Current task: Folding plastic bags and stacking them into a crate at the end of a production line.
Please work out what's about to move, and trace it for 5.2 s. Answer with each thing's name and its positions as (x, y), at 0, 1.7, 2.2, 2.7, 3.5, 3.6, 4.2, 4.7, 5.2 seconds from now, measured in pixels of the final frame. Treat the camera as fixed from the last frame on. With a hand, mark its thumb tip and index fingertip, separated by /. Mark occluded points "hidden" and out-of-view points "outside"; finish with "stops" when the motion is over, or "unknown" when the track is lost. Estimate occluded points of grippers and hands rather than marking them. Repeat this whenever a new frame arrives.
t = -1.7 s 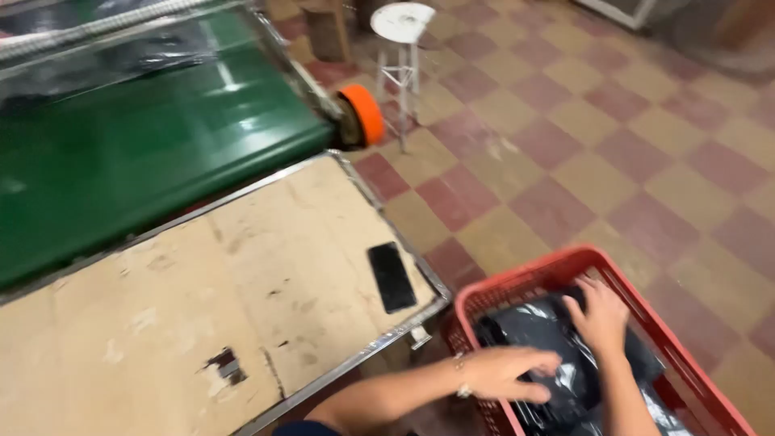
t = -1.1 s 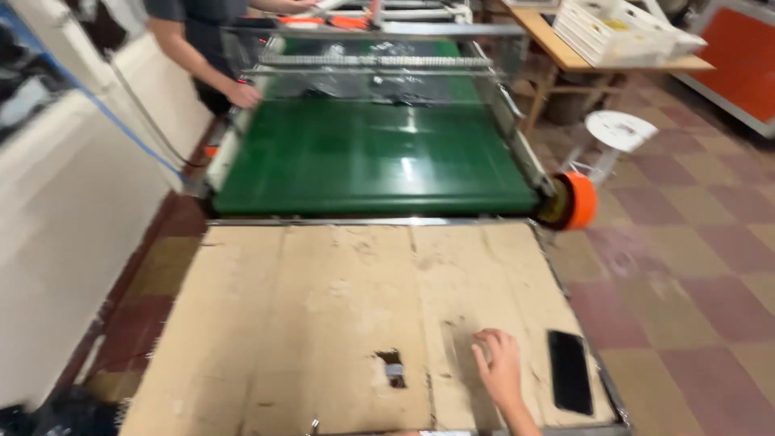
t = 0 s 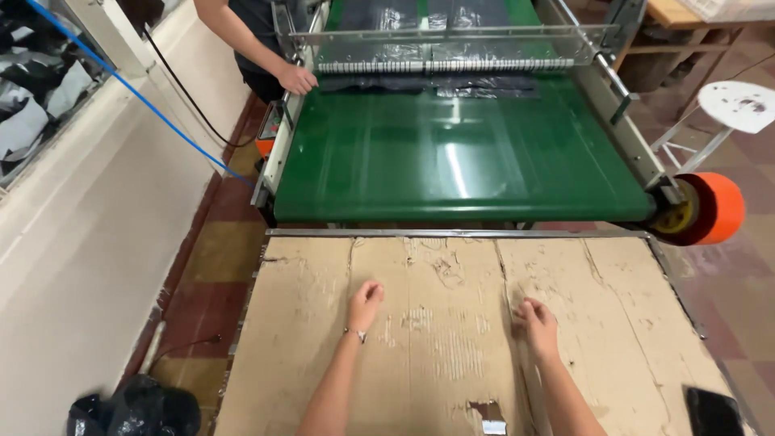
dark gray plastic bag bundle: (373, 55) (357, 363) (365, 326) (371, 323) (357, 328) (362, 327) (369, 329) (374, 366) (362, 371)
left hand: (380, 288)/(383, 288) outside (288, 403)/(276, 433) (285, 405)/(273, 416) (378, 332)/(369, 312) (378, 326)/(370, 313) (341, 312)/(349, 306) (292, 339)/(287, 328) (376, 379)/(365, 348)
right hand: (523, 303)/(522, 300) outside (447, 334)/(449, 332) (455, 348)/(465, 354) (400, 248)/(419, 246) (398, 243)/(414, 244) (401, 251)/(406, 239) (454, 376)/(446, 374) (373, 374)/(369, 348)

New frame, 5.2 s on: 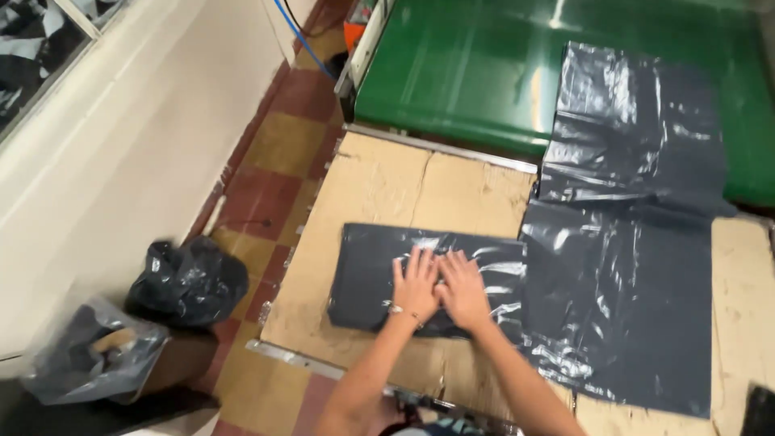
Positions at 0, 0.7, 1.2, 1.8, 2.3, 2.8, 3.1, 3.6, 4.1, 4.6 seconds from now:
dark gray plastic bag bundle: (426, 281) (424, 330) (441, 316) (429, 312) stops
dark gray plastic bag bundle: (630, 224) (630, 224) (630, 224) (603, 239) (612, 233) (608, 233) (626, 225) (665, 328) (685, 370) (567, 292)
left hand: (439, 292)/(434, 261) (407, 365)/(401, 370) (369, 291)/(378, 295) (523, 328)/(524, 298) (559, 357)/(568, 339) (570, 380)/(570, 347) (562, 371)/(568, 321) (549, 406)/(589, 407) (600, 410)/(618, 423) (526, 244)/(505, 241)
right hand: (438, 287)/(439, 262) (422, 388)/(412, 369) (476, 350)/(460, 344) (660, 352)/(697, 364) (690, 360)/(695, 364) (668, 342)/(683, 346) (720, 300)/(759, 272) outside outside (665, 260)/(676, 257)

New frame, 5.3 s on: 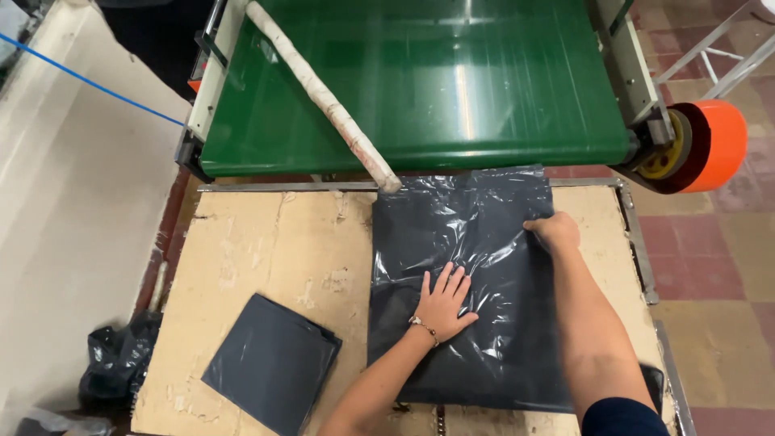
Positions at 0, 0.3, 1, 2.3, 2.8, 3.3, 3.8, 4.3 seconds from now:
dark gray plastic bag bundle: (470, 291) (468, 293) (472, 349) (495, 385) (521, 375) (506, 411) (277, 357) (286, 352)
left hand: (480, 315)/(469, 277) (465, 290)/(461, 269) (391, 284)/(390, 279) (474, 419)/(468, 418) (478, 329)/(462, 319) (435, 419)/(423, 403) (223, 336)/(214, 319) (234, 327)/(231, 315)
right hand: (520, 227)/(547, 225) (521, 216)/(533, 210) (552, 377)/(553, 369) outside (553, 430)/(542, 422) (533, 409)/(536, 385) (318, 364)/(320, 348) (327, 360)/(333, 338)

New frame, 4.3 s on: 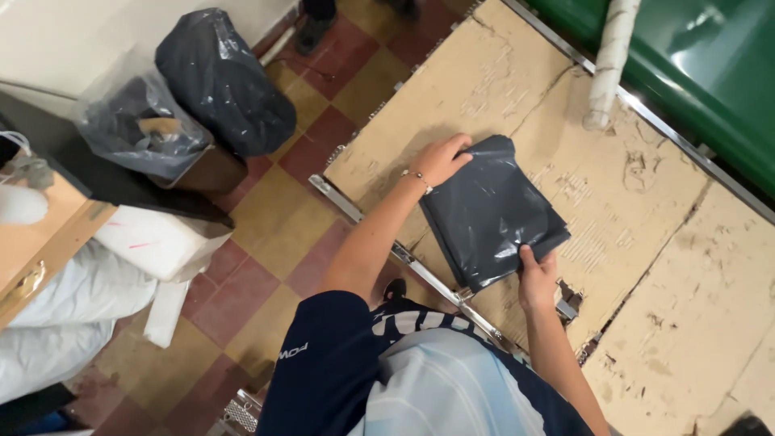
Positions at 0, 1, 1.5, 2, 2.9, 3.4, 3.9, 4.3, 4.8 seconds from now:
dark gray plastic bag bundle: hidden (494, 234) outside outside hidden hidden hidden hidden hidden
dark gray plastic bag bundle: (494, 212) (503, 230) outside outside outside outside hidden hidden hidden
left hand: (471, 157)/(471, 144) (487, 185)/(484, 167) outside outside outside outside outside (504, 358)/(518, 344) (479, 206)/(480, 201)
right hand: (523, 245)/(537, 232) (528, 272)/(570, 247) outside outside outside outside unknown

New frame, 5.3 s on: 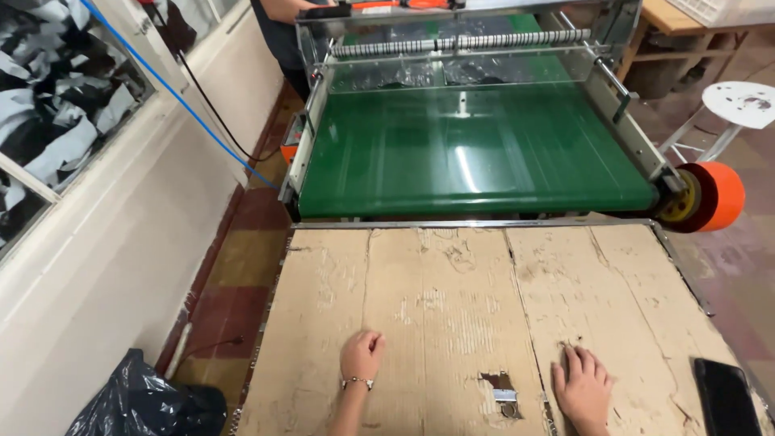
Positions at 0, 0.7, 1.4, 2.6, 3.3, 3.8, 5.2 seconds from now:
left hand: (382, 336)/(378, 343) (381, 338)/(377, 346) (381, 340)/(376, 349) (386, 351)/(373, 357) (383, 352)/(371, 360) (381, 349)/(372, 358) (377, 354)/(368, 364)
right hand: (554, 366)/(567, 347) (555, 365)/(567, 347) (556, 364)/(568, 348) (554, 370)/(568, 350) (553, 374)/(568, 349) (536, 359)/(544, 344) unknown

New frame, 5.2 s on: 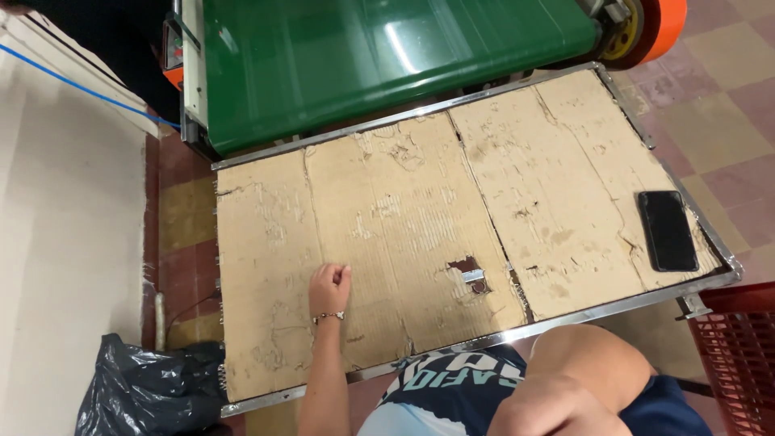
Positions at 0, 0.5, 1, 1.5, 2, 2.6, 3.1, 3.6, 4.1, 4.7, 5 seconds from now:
left hand: (346, 268)/(340, 280) (346, 268)/(340, 280) (346, 269)/(341, 278) (347, 264)/(342, 274) (348, 263)/(341, 273) (348, 263)/(342, 274) (348, 263)/(342, 275) (347, 262)/(340, 274) (347, 261)/(340, 275) (435, 293)/(430, 294) (434, 291)/(429, 296)

